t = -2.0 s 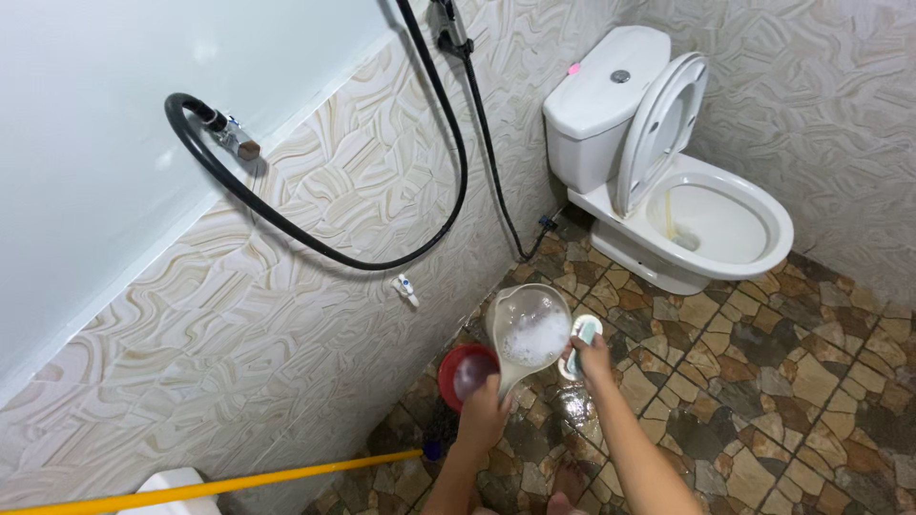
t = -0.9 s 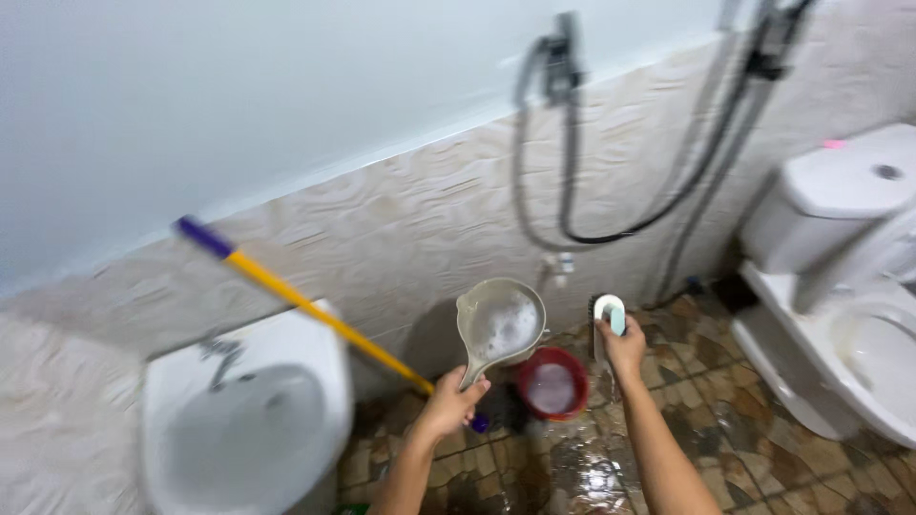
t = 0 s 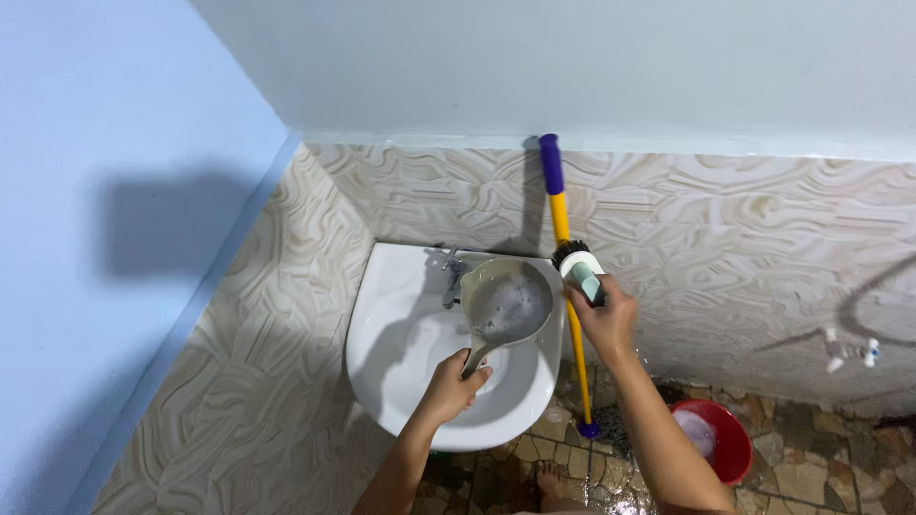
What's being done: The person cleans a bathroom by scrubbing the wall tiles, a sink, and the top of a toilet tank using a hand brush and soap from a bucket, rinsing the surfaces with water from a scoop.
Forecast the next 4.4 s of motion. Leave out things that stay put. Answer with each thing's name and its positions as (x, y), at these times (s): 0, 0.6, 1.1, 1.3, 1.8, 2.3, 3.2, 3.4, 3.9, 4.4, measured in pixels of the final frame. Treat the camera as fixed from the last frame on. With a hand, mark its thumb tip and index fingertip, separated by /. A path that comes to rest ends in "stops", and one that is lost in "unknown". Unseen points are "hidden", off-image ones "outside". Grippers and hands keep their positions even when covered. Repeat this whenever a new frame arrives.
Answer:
beige plastic water scoop: (505, 306) (408, 307) (351, 315) (360, 314) (359, 320) (329, 323) (330, 324) (328, 321) (333, 317) (338, 337)
white hand scrub brush with teal handle: (582, 275) (499, 280) (435, 320) (443, 361) (450, 349) (429, 257) (361, 229) (374, 255) (353, 242) (323, 244)
left hand: (489, 372)/(483, 372) (397, 380)/(391, 382) (343, 385)/(337, 380) (340, 392)/(334, 379) (340, 389)/(339, 389) (329, 377)/(323, 389) (343, 373)/(343, 374) (339, 371)/(338, 372) (338, 371)/(340, 366) (346, 378)/(352, 375)
right hand: (572, 288)/(587, 280) (486, 293)/(505, 284) (425, 331)/(445, 317) (430, 356)/(449, 349) (440, 337)/(449, 335) (417, 269)/(432, 258) (345, 255)/(353, 246) (362, 274)/(362, 263) (339, 263)/(342, 253) (302, 265)/(313, 255)

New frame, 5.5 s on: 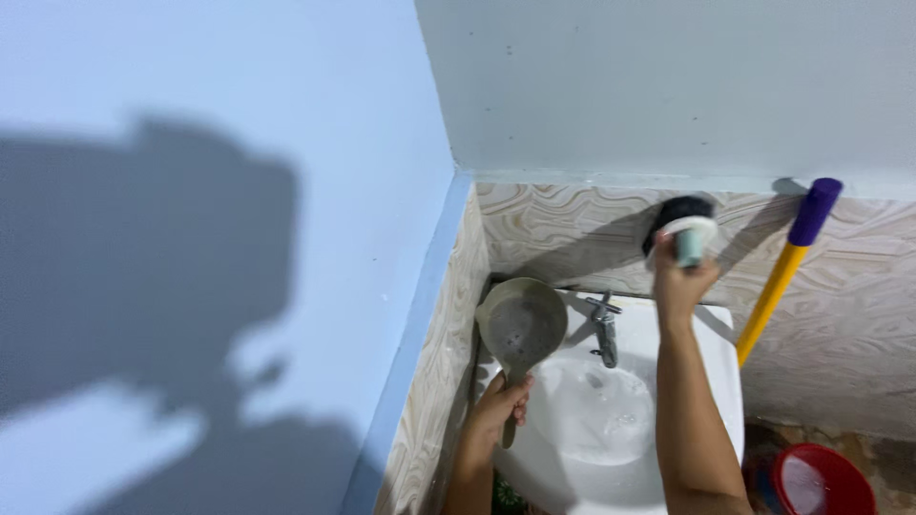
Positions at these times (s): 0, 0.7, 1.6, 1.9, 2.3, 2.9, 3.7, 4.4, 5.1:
beige plastic water scoop: (521, 328) (515, 327) (514, 328) (506, 326) (504, 327) (499, 327) (502, 323) stops
white hand scrub brush with teal handle: (683, 236) (663, 253) (702, 282) (658, 308) (659, 300) (624, 325) (665, 357) (617, 323) (679, 372)
left hand: (532, 379)/(526, 379) (525, 381)/(520, 381) (522, 387)/(516, 384) (516, 380)/(511, 377) (516, 381)/(511, 377) (510, 382)/(506, 378) (511, 381)/(506, 375) stops
right hand: (660, 233)/(665, 235) (652, 266)/(653, 272) (673, 293)/(671, 304) (647, 307)/(647, 311) (645, 299)/(646, 313) (614, 329)/(637, 324) (644, 347)/(672, 363) (606, 327)/(632, 337) (657, 360)/(685, 381)

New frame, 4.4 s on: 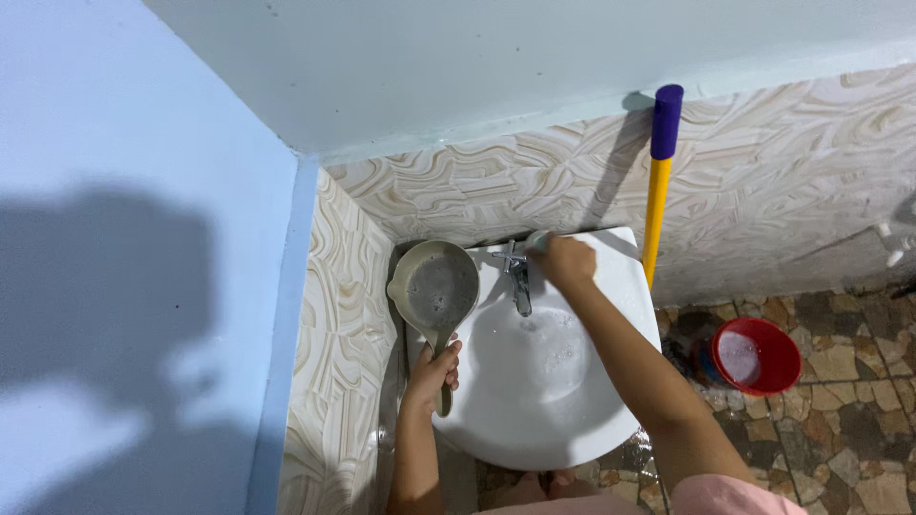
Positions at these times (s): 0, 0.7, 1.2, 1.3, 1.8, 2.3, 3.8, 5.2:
beige plastic water scoop: (434, 292) (429, 289) (425, 285) (426, 287) (424, 287) (417, 291) (383, 334) (371, 315)
white hand scrub brush with teal handle: (541, 246) (608, 272) (628, 303) (626, 282) (630, 283) (619, 269) (447, 238) (450, 246)
left hand: (459, 345)/(456, 340) (454, 343)/(450, 336) (452, 340)/(448, 335) (451, 342)/(447, 336) (450, 341)/(446, 336) (442, 340)/(437, 345) (395, 404)/(395, 383) (390, 384)/(394, 382)
right hand: (532, 255)/(559, 253) (585, 269)/(617, 276) (613, 305)/(641, 308) (611, 292)/(643, 295) (618, 300)/(648, 299) (606, 275)/(615, 274) (430, 245)/(433, 244) (437, 246)/(442, 258)

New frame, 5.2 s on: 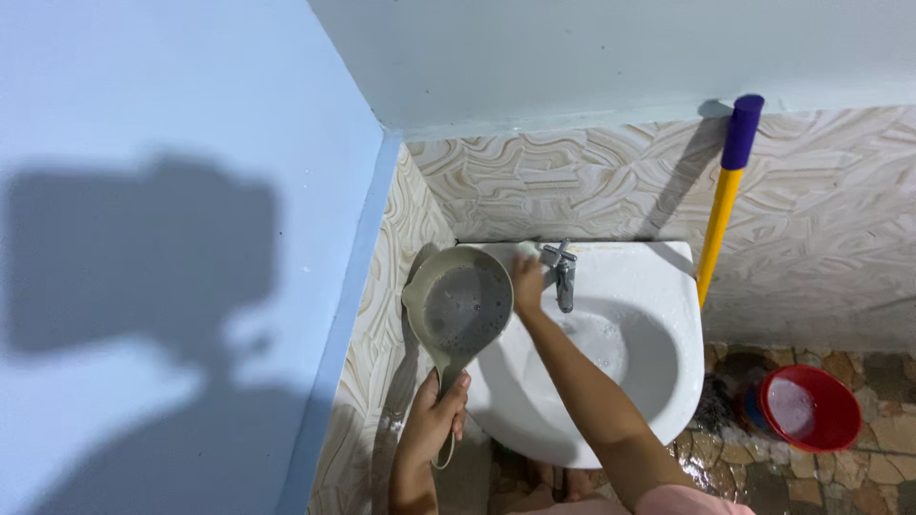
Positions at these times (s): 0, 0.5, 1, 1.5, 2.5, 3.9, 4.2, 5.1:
beige plastic water scoop: (458, 309) (474, 296) (500, 291) (500, 287) (495, 285) (493, 290) (491, 289) (496, 277)
white hand scrub brush with teal handle: (525, 257) (500, 386) (687, 300) (678, 307) (691, 399) (613, 462) (612, 463) (713, 420)
left hand: (468, 378)/(470, 377) (482, 361)/(482, 368) (509, 351)/(502, 364) (511, 341)/(506, 350) (500, 338)/(493, 347) (503, 340)/(492, 345) (500, 339)/(491, 345) (501, 324)/(493, 337)
right hand: (513, 256)/(514, 268) (475, 360)/(474, 367) (657, 305)/(671, 314) (661, 304)/(666, 328) (672, 399)/(702, 386) (594, 462)/(602, 473) (604, 476)/(598, 464) (705, 420)/(704, 433)

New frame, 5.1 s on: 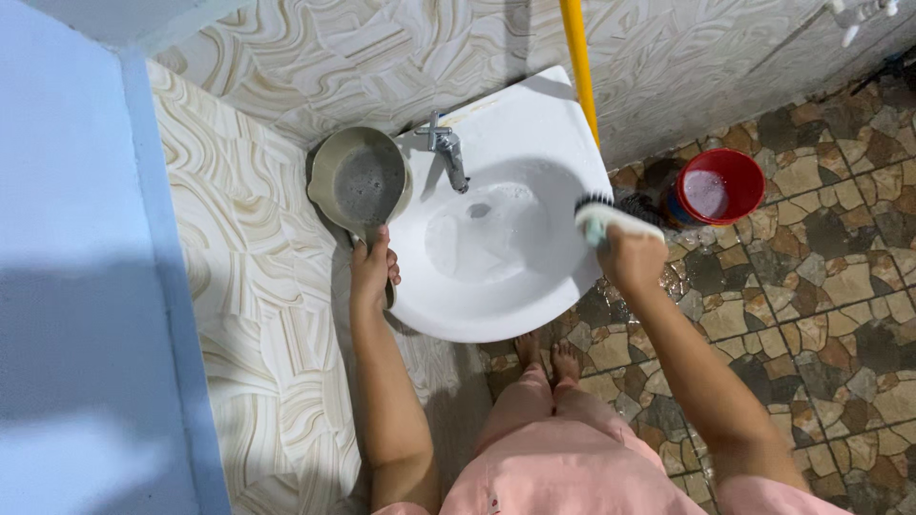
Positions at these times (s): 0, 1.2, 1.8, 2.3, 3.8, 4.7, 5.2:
beige plastic water scoop: (359, 183) (418, 138) (494, 144) (654, 158) (686, 29) (665, 0) (654, 12)
white hand scrub brush with teal handle: (613, 225) (570, 145) (589, 180) (682, 179) outside outside outside
left hand: (385, 226)/(387, 242) (434, 216)/(433, 217) (488, 215)/(486, 230) (625, 221)/(609, 212) (683, 99)/(669, 97) (675, 67)/(658, 70) (667, 82)/(653, 80)
right hand: (606, 228)/(609, 240) (568, 156)/(575, 161) (580, 190)/(594, 193) (663, 164)/(649, 159) outside outside outside

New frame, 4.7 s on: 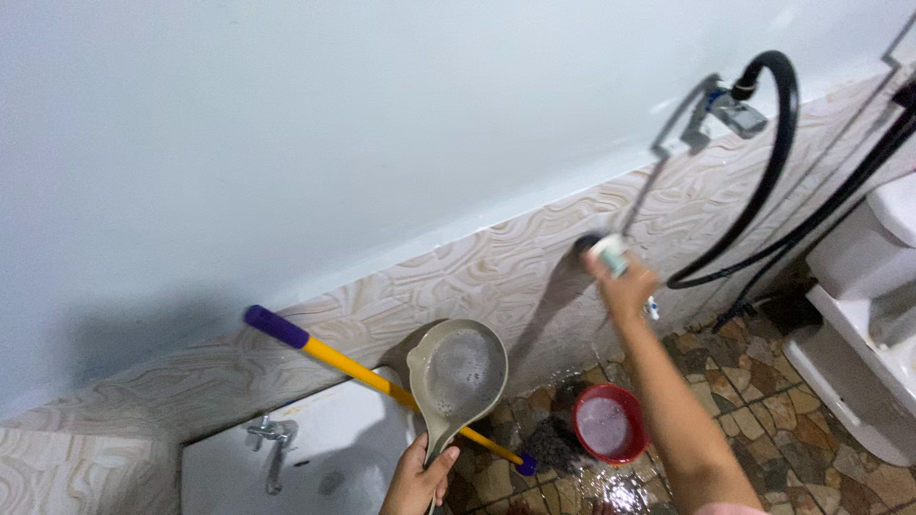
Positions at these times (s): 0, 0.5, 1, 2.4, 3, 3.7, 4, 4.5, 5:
beige plastic water scoop: (457, 378) (450, 383) (441, 388) (457, 378) (471, 361) (465, 366) (500, 377) (759, 464) outside
white hand scrub brush with teal handle: (605, 256) (614, 245) (587, 290) (530, 315) (547, 328) (596, 347) (666, 375) (827, 477) outside
left hand: (455, 449)/(453, 438) (449, 461)/(449, 446) (442, 459)/(439, 460) (449, 456)/(449, 447) (463, 435)/(460, 433) (453, 446)/(450, 440) (484, 450)/(481, 432) (706, 502)/(690, 479) outside
right hand: (587, 251)/(604, 252) (596, 239)/(604, 245) (563, 283)/(577, 283) (509, 329)/(522, 331) (519, 343)/(522, 342) (582, 338)/(583, 346) (643, 373)/(649, 374) (796, 468)/(797, 459) outside

